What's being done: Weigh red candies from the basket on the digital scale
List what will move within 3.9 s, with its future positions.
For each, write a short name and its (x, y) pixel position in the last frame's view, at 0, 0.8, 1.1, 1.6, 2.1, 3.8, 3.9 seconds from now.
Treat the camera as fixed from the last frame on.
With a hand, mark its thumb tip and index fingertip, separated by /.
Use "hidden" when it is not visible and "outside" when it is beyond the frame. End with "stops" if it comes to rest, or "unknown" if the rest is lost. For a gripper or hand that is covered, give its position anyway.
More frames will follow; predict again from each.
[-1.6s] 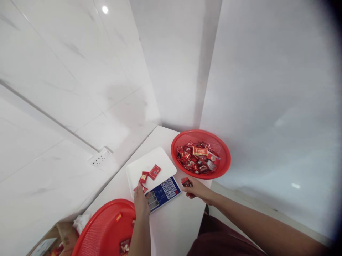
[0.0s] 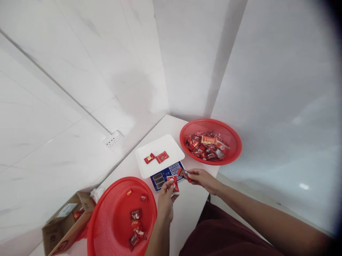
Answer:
red and white candy packet: (173, 185) (180, 187) (167, 171) (149, 162) stops
dark red candy packet: (185, 174) (175, 148) stops
left hand: (174, 184)/(172, 182) (178, 191)/(176, 188) (165, 172)/(161, 171) (182, 197)/(181, 193) (182, 204)/(181, 201) (189, 182)/(185, 182) (190, 182)/(186, 182)
right hand: (186, 176)/(185, 174) (177, 184)/(180, 185) (187, 180)/(186, 180) (207, 167)/(204, 165) (210, 158)/(208, 156) (206, 149)/(202, 150) (199, 148)/(197, 147)

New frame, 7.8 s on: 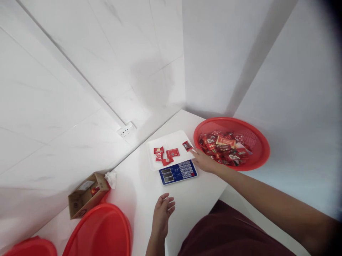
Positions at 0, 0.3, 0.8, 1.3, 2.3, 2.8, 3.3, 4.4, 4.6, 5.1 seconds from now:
flat red candy packet: (173, 153) (173, 153) (173, 153) (173, 153) (173, 153) (173, 153) (171, 151) (169, 147) (165, 150) hidden
dark red candy packet: (188, 146) (182, 146) (177, 146) (177, 146) (177, 146) (177, 146) (177, 146) (168, 145) (162, 147) hidden
red plastic basket: (98, 240) (98, 240) (124, 229) (136, 222) (146, 187) stops
left hand: (168, 197)/(167, 195) (162, 200)/(161, 198) (147, 194)/(140, 190) (166, 197)/(156, 187) (160, 156)/(162, 151) (144, 186)/(142, 176) (177, 151)/(166, 144) (171, 143)/(168, 143) (166, 144)/(162, 144) unknown
right hand: (192, 160)/(189, 150) (182, 157)/(179, 147) (203, 157)/(200, 149) (214, 166)/(211, 157) (216, 165)/(210, 157) (217, 165)/(210, 157) (217, 165)/(210, 157) (218, 165)/(210, 158) (218, 165)/(210, 158) (218, 154)/(216, 149)

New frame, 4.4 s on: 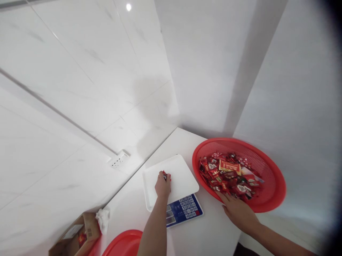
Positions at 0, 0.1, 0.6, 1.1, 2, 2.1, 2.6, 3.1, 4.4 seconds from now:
flat red candy packet: (167, 178) (162, 183) hidden hidden hidden hidden hidden hidden hidden
dark red candy packet: (165, 176) (159, 180) hidden hidden hidden hidden hidden hidden hidden
red candy with white label: hidden hidden hidden hidden hidden hidden hidden (205, 202) (168, 183)
small dark red candy: hidden hidden hidden hidden hidden hidden hidden (223, 204) (209, 232)
left hand: (168, 174)/(165, 173) (162, 179)/(158, 177) unknown
right hand: (227, 203)/(216, 192) (227, 204)/(216, 192) (225, 189)/(222, 180) (233, 181)/(229, 175) (232, 187)/(225, 175) (234, 183)/(230, 171) (240, 182)/(238, 171) (214, 212)/(206, 194) (201, 248)/(193, 210)

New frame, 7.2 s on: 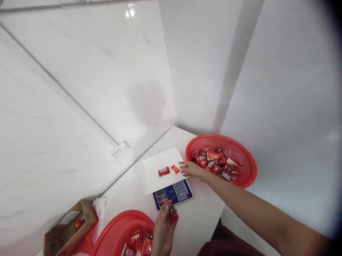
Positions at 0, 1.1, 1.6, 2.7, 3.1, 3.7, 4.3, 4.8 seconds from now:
small dark red candy: (173, 213) (170, 164) stops
small orange-red candy: (168, 203) (181, 214) (172, 185) (167, 176) stops
red candy with round white emblem: hidden hidden hidden hidden hidden hidden (194, 176) (189, 183)
pastel pink candy packet: hidden hidden hidden hidden hidden (218, 165) (201, 187) (197, 196)
glossy dark red candy packet: hidden hidden hidden hidden hidden (227, 159) (207, 172) (204, 184)
left hand: (169, 206)/(169, 204) (175, 216)/(177, 214) (166, 217)/(164, 213) (180, 217)/(176, 215) (182, 210)/(178, 208) (196, 188)/(194, 187) (198, 176)/(192, 171) (193, 183)/(191, 181)
right hand: (181, 170)/(179, 165) (176, 230)/(175, 219) (170, 190)/(172, 185) (225, 165)/(225, 157) (224, 169)/(221, 161) (221, 160)/(220, 156) (205, 175)/(200, 171) (203, 182)/(203, 182)

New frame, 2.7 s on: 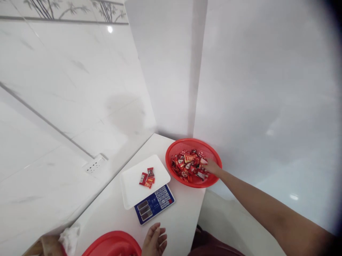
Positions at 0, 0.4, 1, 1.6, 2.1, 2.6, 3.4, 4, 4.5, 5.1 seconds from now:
red candy with round white emblem: hidden hidden hidden (172, 180) (169, 188) (142, 189) stops
pastel pink candy packet: hidden hidden (191, 166) (178, 190) (175, 199) (155, 195) (177, 220) (179, 209) (169, 194) (146, 176)
glossy dark red candy packet: hidden hidden (198, 160) (182, 174) (180, 186) (186, 190) (187, 198) (195, 213) (193, 208) (190, 206)
left hand: (161, 226)/(157, 225) (163, 218)/(160, 217) (174, 191)/(173, 191) (175, 180)/(170, 175) (171, 187)/(169, 186) (154, 190)/(150, 192) (177, 220)/(174, 216) (179, 211)/(178, 210) (168, 199)/(167, 202) (153, 189)/(151, 190)
right hand: (198, 166)/(198, 159) (198, 169)/(196, 163) (193, 162)/(193, 158) (180, 177)/(177, 175) (179, 185)/(180, 185) (183, 188)/(183, 189) (182, 192)/(184, 197) (180, 204)/(187, 210) (182, 195)/(185, 203) (182, 197)/(184, 203)

